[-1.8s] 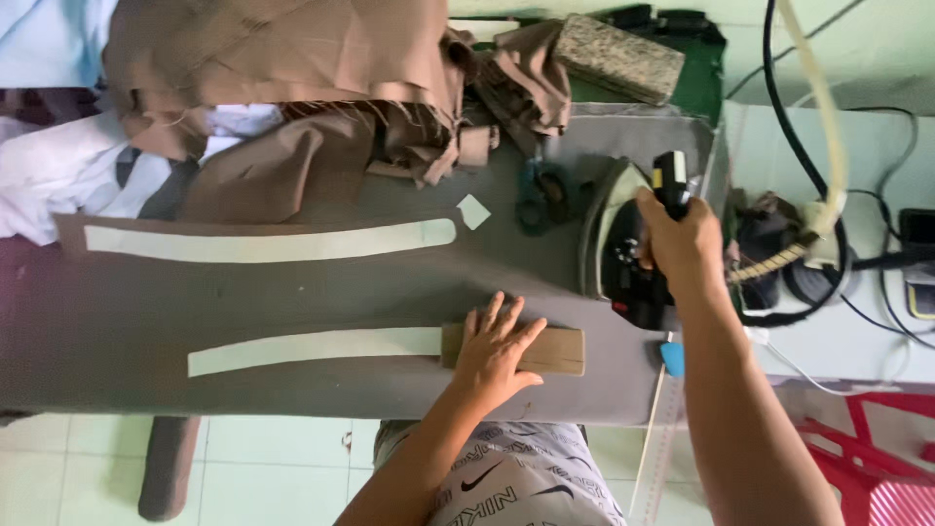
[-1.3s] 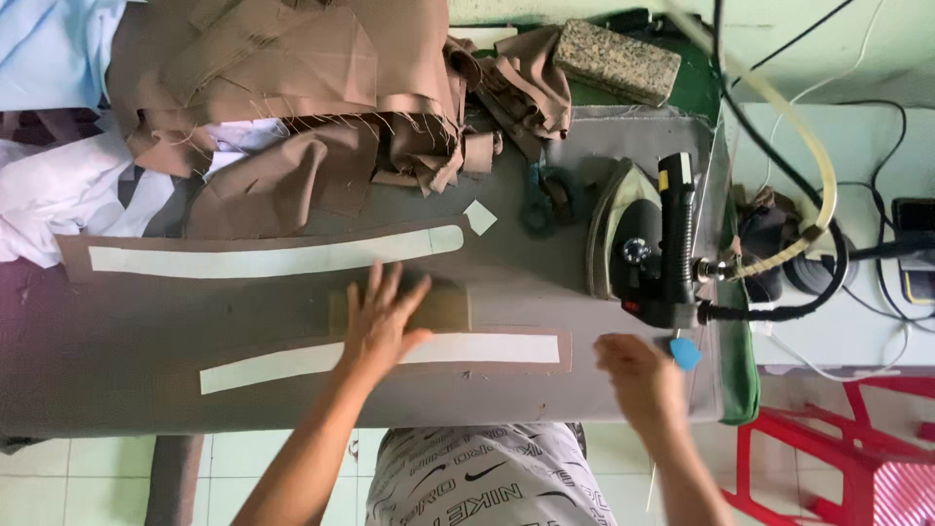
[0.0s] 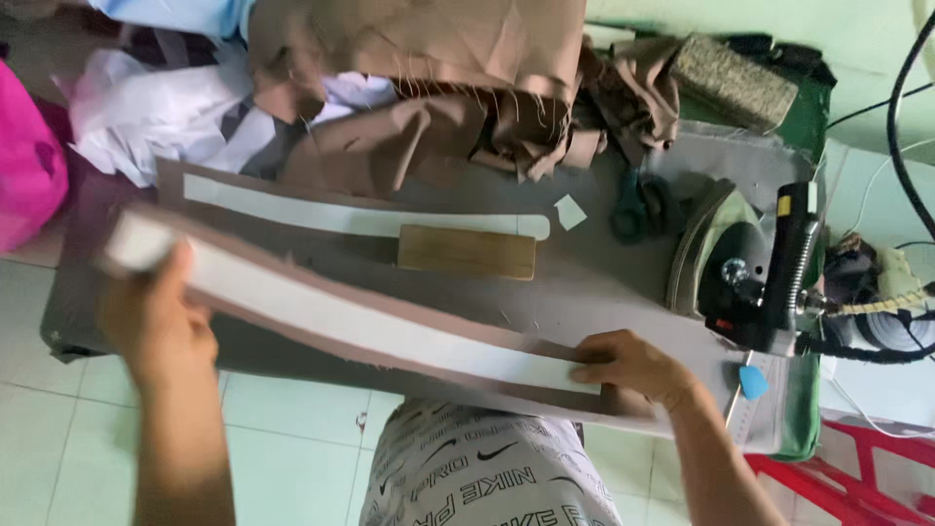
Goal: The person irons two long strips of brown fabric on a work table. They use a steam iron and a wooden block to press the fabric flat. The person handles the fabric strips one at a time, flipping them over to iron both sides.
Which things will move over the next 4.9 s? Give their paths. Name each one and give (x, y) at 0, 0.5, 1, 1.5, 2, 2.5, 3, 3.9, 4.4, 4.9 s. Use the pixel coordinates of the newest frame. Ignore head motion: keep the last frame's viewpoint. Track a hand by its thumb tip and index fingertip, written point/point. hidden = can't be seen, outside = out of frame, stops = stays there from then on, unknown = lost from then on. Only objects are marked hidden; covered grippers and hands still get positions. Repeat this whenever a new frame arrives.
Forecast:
steam iron: (741, 272) (741, 272) (629, 349) (537, 372) (541, 372) stops
wooden block: (466, 253) (466, 253) (466, 253) (466, 253) (467, 254) (391, 320) (376, 338) stops
brown fabric strip with square-ended white interfacing: (365, 324) (390, 336) stops
left hand: (180, 246)/(168, 258) (227, 293)/(225, 302) (404, 348)/(366, 303) (413, 350)/(379, 303) (484, 286)/(491, 231) (404, 348)/(424, 296) (398, 370)/(408, 317) stops
right hand: (572, 375)/(580, 372) (772, 261)/(804, 279) (605, 336)/(629, 344) (510, 394)/(523, 374) (504, 392)/(525, 372) (502, 387)/(526, 376) (509, 387)/(529, 380) stops

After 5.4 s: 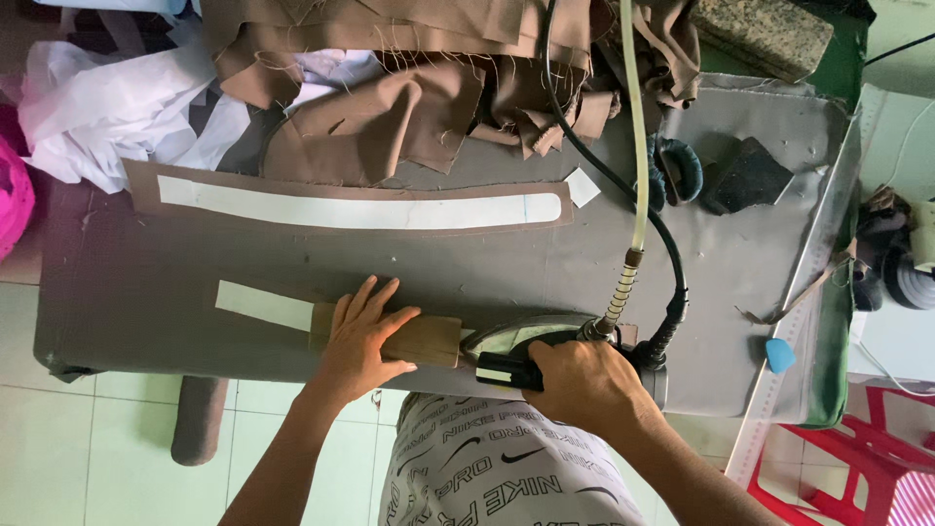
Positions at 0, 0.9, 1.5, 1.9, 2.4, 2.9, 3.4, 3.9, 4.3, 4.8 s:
steam iron: (564, 364) (565, 364) (564, 364) (564, 364) (564, 363) (565, 364) (565, 363) (589, 358) (627, 364) (674, 349)
wooden block: (386, 333) (386, 334) (386, 334) (386, 335) (386, 334) (386, 334) (386, 334) (386, 336) (435, 344) (488, 348)
left hand: (412, 367)/(417, 314) (411, 368)/(417, 313) (411, 368)/(416, 314) (411, 367)/(416, 314) (411, 366)/(416, 314) (412, 366)/(417, 314) (411, 368)/(417, 313) (412, 368)/(419, 312) (457, 378)/(466, 321) (510, 380)/(523, 325)
right hand: (535, 382)/(547, 374) (532, 385)/(548, 373) (534, 384)/(549, 377) (535, 382)/(549, 377) (533, 384)/(549, 376) (533, 385)/(546, 372) (533, 384)/(548, 372) (559, 388)/(570, 368) (600, 377)/(618, 374) (639, 349)/(660, 339)

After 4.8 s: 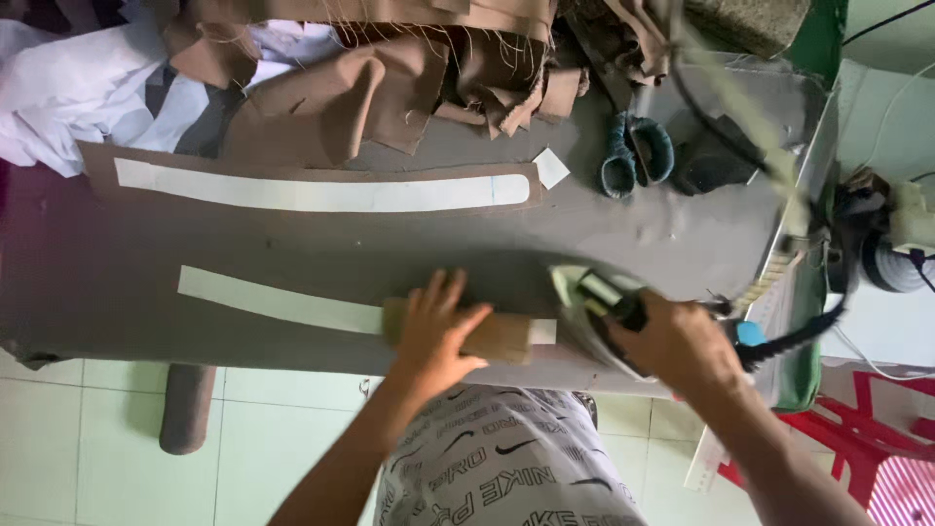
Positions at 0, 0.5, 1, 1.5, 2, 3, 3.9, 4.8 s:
steam iron: (640, 330) (544, 346) (424, 356) (424, 352) (428, 351) (525, 366) (563, 371) (621, 360)
wooden block: (456, 332) (344, 319) (297, 303) (297, 303) (296, 301) (332, 318) (388, 338) (424, 337)
left hand: (477, 364)/(490, 309) (377, 347)/(356, 292) (316, 327)/(292, 273) (314, 328)/(293, 274) (317, 327)/(292, 274) (361, 351)/(347, 289) (419, 370)/(421, 311) (452, 366)/(456, 306)
right hand: (604, 331)/(628, 320) (510, 365)/(538, 346) (392, 368)/(400, 363) (381, 375)/(402, 369) (396, 379)/(405, 370) (492, 391)/(506, 377) (545, 399)/(558, 394) (587, 373)/(601, 370)

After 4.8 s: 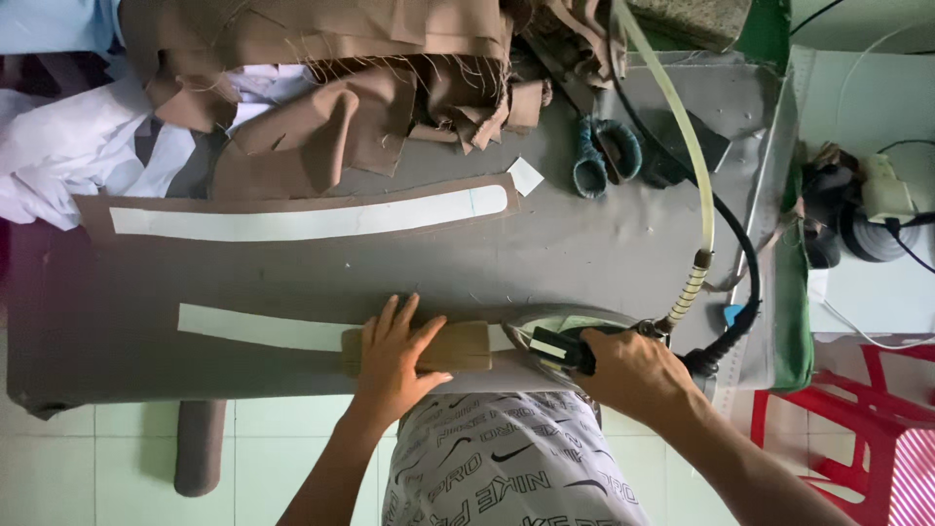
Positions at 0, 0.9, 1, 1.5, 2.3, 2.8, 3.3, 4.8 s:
steam iron: (605, 354) (613, 335) (644, 304) (702, 214) stops
wooden block: (416, 349) (449, 345) (474, 340) (516, 341) (286, 250) stops
small white interfacing piece: (524, 177) (524, 177) (524, 177) (524, 177) (524, 173) (493, 303) (502, 321) (549, 347)
left hand: (446, 376)/(444, 316) (486, 373)/(477, 312) (511, 370)/(500, 310) (538, 375)/(540, 311) (366, 341)/(359, 310) (450, 298)/(467, 299) (488, 327)/(487, 315) (540, 368)/(535, 347)
right hand: (574, 369)/(588, 365) (579, 322)/(609, 319) (624, 279)/(650, 290) (711, 161)/(721, 193) (526, 177)/(536, 168) (510, 310)/(502, 309) (526, 336)/(515, 332) (564, 353)/(549, 354)

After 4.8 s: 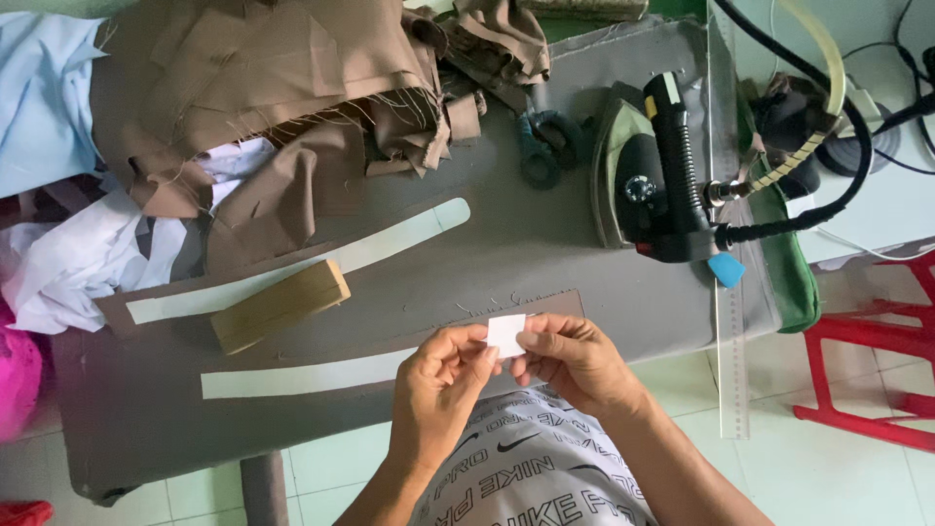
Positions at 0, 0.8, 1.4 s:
small white interfacing piece: (505, 336) (490, 328) (516, 318)
left hand: (493, 356)/(490, 338) (486, 339)/(480, 336) (503, 316)/(499, 315)
right hand: (525, 338)/(512, 343) (520, 341)/(499, 322) (527, 320)/(523, 311)

